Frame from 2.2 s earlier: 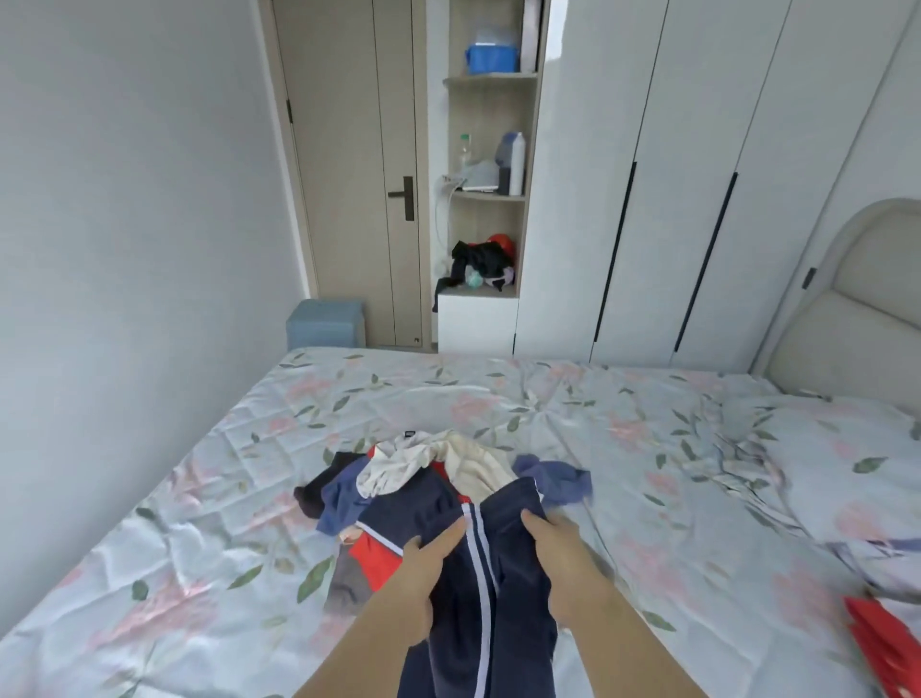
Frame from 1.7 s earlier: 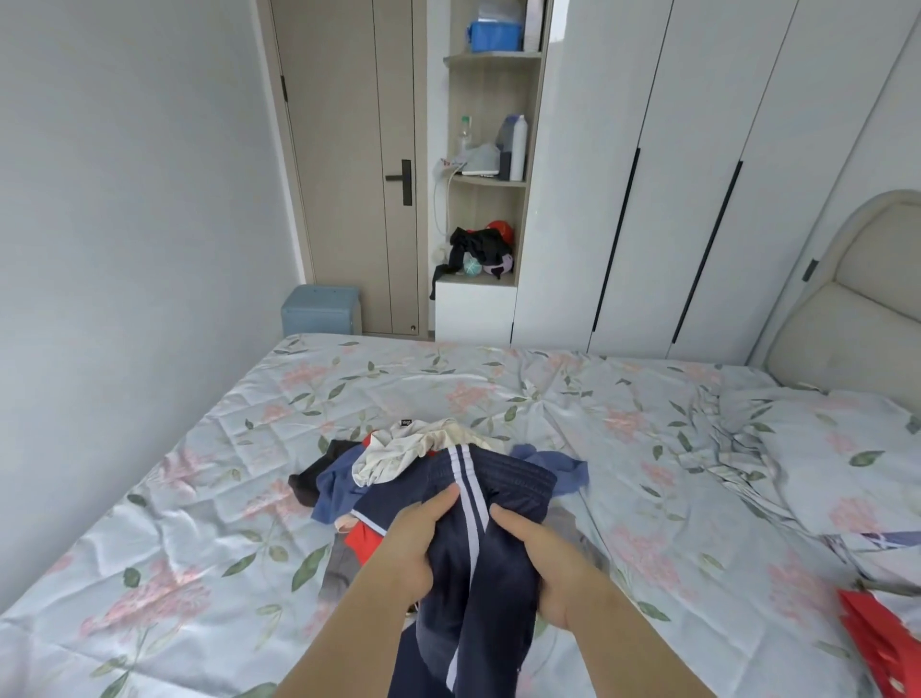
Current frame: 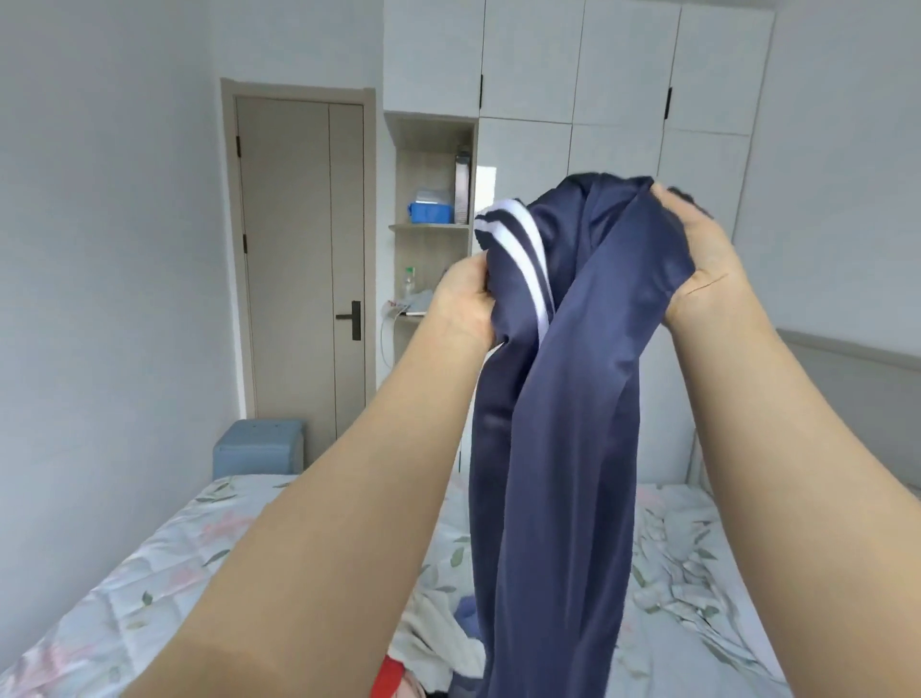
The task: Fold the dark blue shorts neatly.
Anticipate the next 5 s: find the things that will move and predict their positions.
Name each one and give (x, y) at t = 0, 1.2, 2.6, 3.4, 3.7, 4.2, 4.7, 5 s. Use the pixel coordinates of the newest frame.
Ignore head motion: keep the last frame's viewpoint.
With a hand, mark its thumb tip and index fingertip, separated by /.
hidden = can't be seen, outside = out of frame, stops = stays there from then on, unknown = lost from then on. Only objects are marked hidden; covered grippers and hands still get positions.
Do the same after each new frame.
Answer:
navy track pants with white stripes: (568, 417) (452, 683) outside (431, 649) (451, 560) (453, 476) (483, 659) outside
left hand: (501, 272)/(530, 261) (310, 529)/(326, 538) (397, 573)/(403, 538) (375, 490)/(373, 500) (366, 389)/(362, 388) (367, 282)/(364, 297) (437, 494)/(431, 504) (504, 610)/(470, 630)
right hand: (651, 197)/(621, 204) (520, 532)/(512, 531) (448, 581)/(440, 563) (486, 505)/(480, 516) (477, 384)/(467, 387) (507, 266)/(496, 278) (550, 541)/(559, 538) (597, 664)/(612, 687)

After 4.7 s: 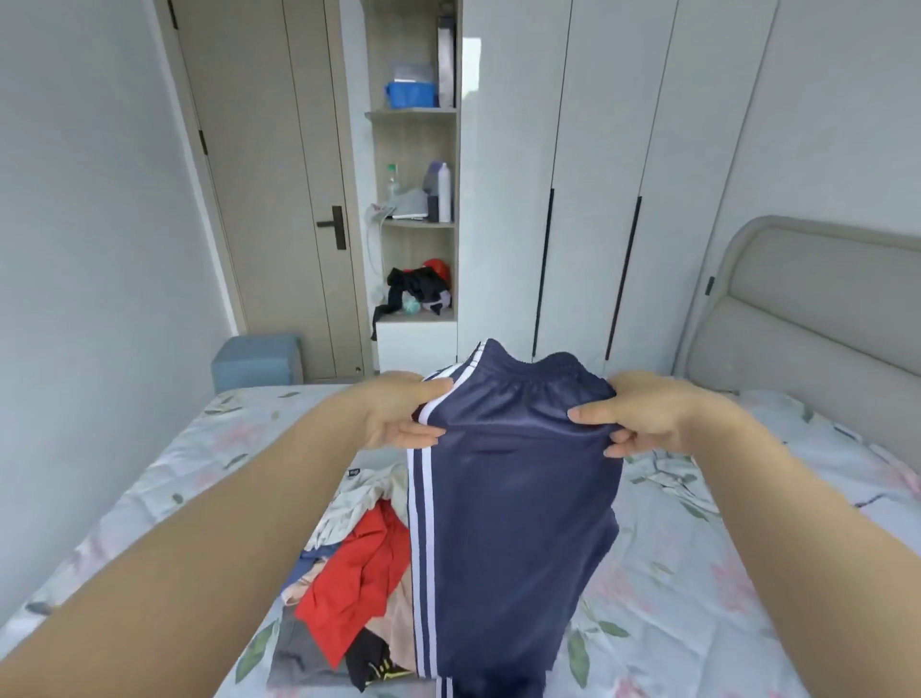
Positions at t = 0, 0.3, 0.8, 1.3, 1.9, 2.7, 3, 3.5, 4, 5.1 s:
navy track pants with white stripes: (507, 518) (544, 604) (618, 408) (719, 407) outside outside outside outside outside outside
left hand: (453, 381)/(446, 392) (519, 480)/(486, 500) (623, 274)/(628, 274) (626, 271)/(641, 270) (528, 663)/(523, 685) (540, 597)/(535, 596) (553, 664)/(528, 636) outside outside (547, 669)/(535, 653)
right hand: (567, 417)/(574, 415) (605, 518)/(615, 535) (753, 287)/(769, 292) (858, 288)/(880, 284) outside (651, 659)/(646, 650) outside/(631, 685) outside outside (626, 621)/(635, 595)

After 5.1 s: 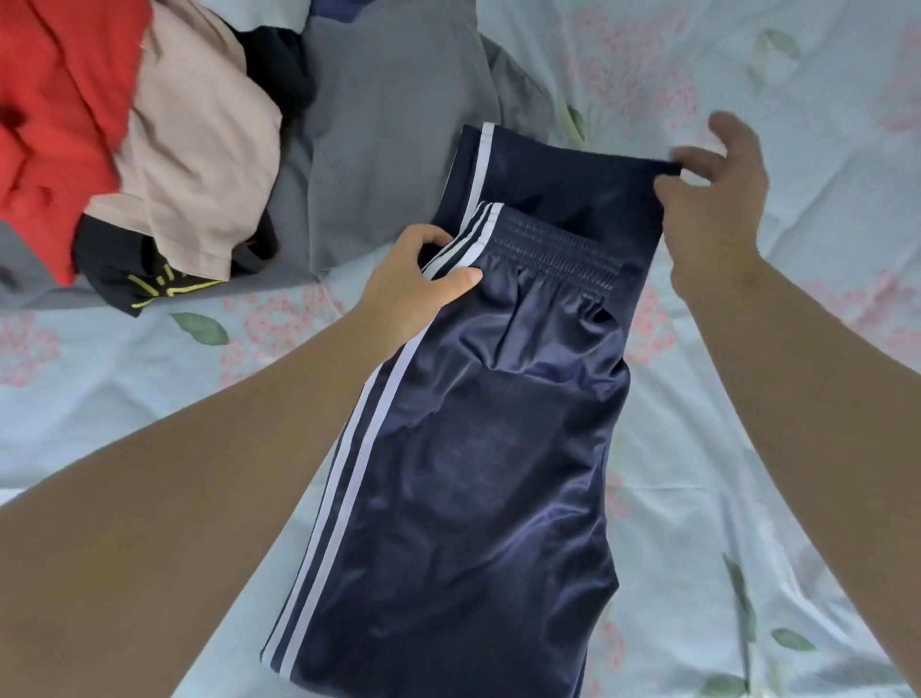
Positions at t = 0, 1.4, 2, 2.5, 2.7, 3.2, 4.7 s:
navy track pants with white stripes: (482, 439) (493, 407) (490, 417) (510, 378) (522, 340) (549, 294) (545, 415)
left hand: (476, 269)/(456, 243) (383, 670)/(417, 572) (345, 626)/(384, 591) (405, 418)/(408, 397) (465, 237)/(452, 223) (460, 265)/(407, 212) (478, 395)/(438, 385)
right hand: (668, 176)/(712, 114) (466, 687)/(476, 612) (497, 670)/(475, 624) (589, 466)/(572, 447) (665, 311)/(652, 296) (636, 303)/(698, 295) (605, 428)/(617, 419)

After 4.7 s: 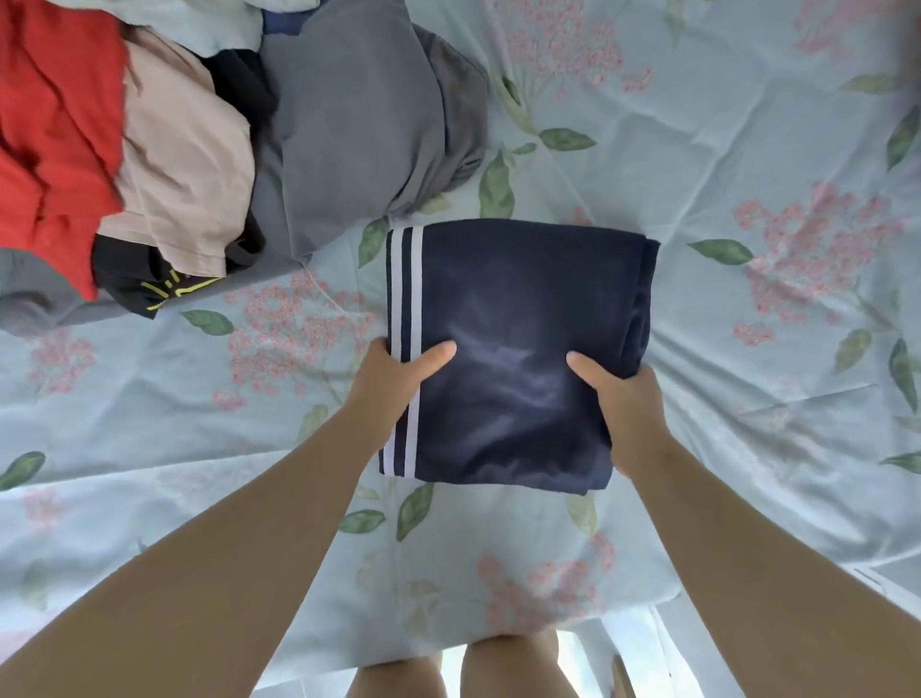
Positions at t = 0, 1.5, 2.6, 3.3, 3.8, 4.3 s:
navy track pants with white stripes: (515, 353) outside outside outside outside outside
left hand: (452, 342)/(420, 342) outside outside outside outside outside
right hand: (565, 353)/(584, 350) outside outside outside outside outside

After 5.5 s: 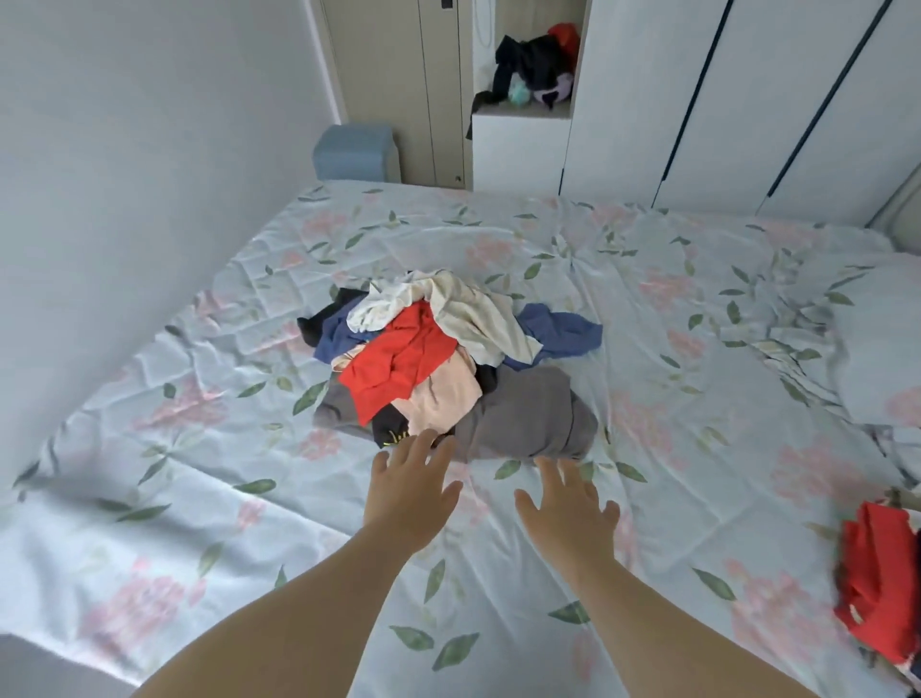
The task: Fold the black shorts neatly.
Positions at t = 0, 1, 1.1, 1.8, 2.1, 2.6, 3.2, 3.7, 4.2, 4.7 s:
black shorts with yellow print: (390, 426) (402, 431) (399, 425) (385, 377) (377, 361) (271, 259) (377, 458) (359, 418) (415, 397) (379, 409)
left hand: (460, 470)/(454, 426) (382, 429)/(382, 418) (380, 421)/(380, 413) (349, 362)/(326, 359) (336, 319)/(299, 318) outside (348, 351)/(343, 338) (313, 194)/(316, 186) (373, 312)/(390, 332) (330, 229)/(339, 234)
right hand: (521, 484)/(538, 451) (430, 456)/(448, 448) (430, 454)/(450, 443) (400, 431)/(436, 389) (361, 387)/(383, 354) outside (434, 371)/(438, 356) (369, 345)/(387, 321) (419, 199)/(430, 198) (429, 260)/(414, 274)

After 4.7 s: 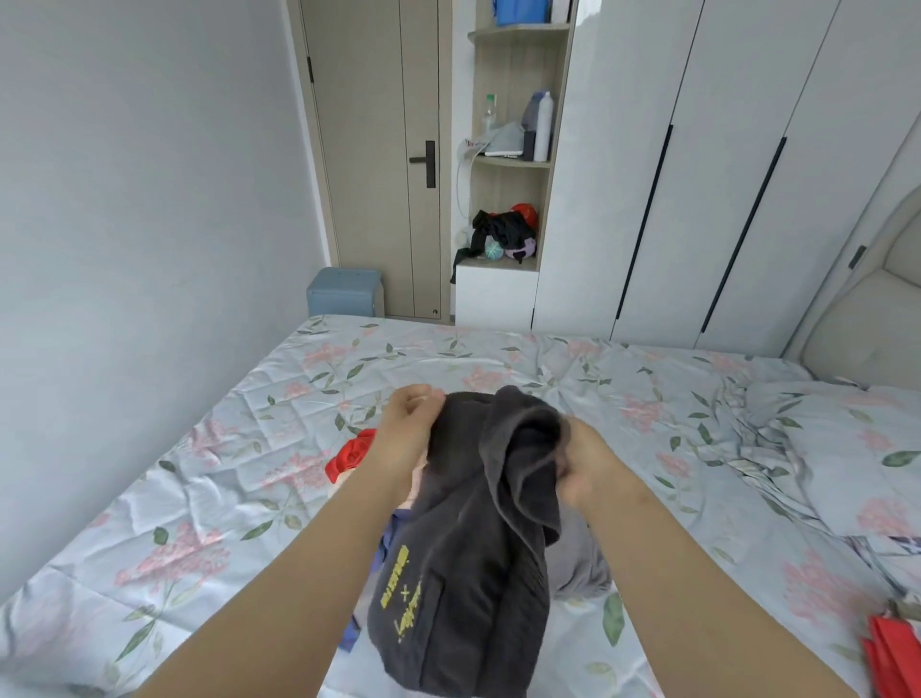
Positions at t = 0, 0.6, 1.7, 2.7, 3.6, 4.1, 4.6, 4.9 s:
black shorts with yellow print: (468, 547) (544, 534) (491, 475) (508, 424) (496, 433) (479, 460) (496, 482) (508, 505)
left hand: (438, 389)/(442, 392) (512, 459)/(517, 455) (452, 360)/(450, 338) (425, 269)/(426, 265) (404, 307)/(391, 283) (404, 356)/(444, 316) (417, 359)/(417, 355) (415, 411)/(410, 409)
right hand: (521, 414)/(507, 425) (602, 396)/(578, 400) (528, 334)/(543, 330) (595, 264)/(615, 258) (594, 335)/(602, 295) (636, 333)/(608, 334) (611, 345)/(625, 352) (581, 389)/(616, 389)

